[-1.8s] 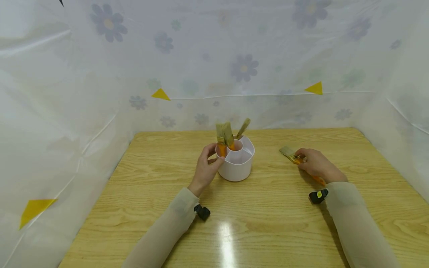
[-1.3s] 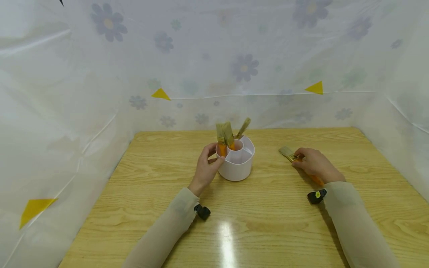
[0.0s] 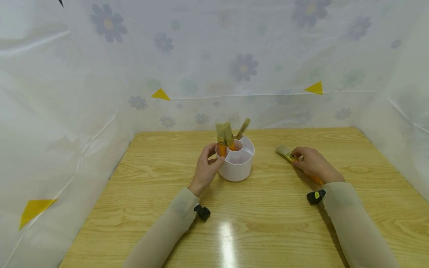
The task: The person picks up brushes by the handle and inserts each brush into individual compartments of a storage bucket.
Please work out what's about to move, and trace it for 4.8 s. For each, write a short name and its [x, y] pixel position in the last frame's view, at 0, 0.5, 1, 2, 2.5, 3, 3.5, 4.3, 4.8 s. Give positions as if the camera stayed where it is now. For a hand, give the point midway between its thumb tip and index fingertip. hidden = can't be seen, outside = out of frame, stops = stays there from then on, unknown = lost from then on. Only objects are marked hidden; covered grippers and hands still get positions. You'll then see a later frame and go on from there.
paintbrush with orange handle: [294, 161] [293, 157] [290, 154] [287, 151] [286, 149] [285, 148] [284, 147] stops
right hand: [294, 159] [292, 157] [291, 154] [287, 151] [286, 150] [285, 149] [284, 148] [283, 147] [281, 147]

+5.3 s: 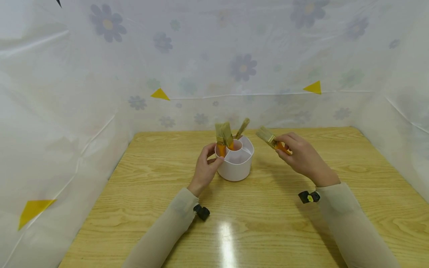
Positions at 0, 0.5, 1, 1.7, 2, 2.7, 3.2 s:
paintbrush with orange handle: [279, 146] [278, 147] [275, 147] [274, 147] [272, 146] [268, 145] [262, 143]
right hand: [277, 147] [275, 148] [274, 148] [272, 148] [271, 148] [268, 146] [261, 144]

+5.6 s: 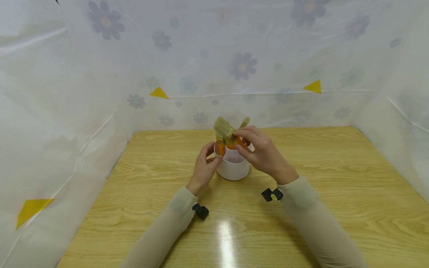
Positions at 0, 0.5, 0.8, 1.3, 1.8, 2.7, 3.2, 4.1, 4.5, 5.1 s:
paintbrush with orange handle: [237, 140] [233, 141] [232, 140] [230, 139] [229, 136] [230, 143] [230, 148] [231, 152] stops
right hand: [237, 141] [233, 142] [231, 141] [230, 140] [229, 136] [230, 143] [229, 148] [230, 151] [229, 153] [227, 153]

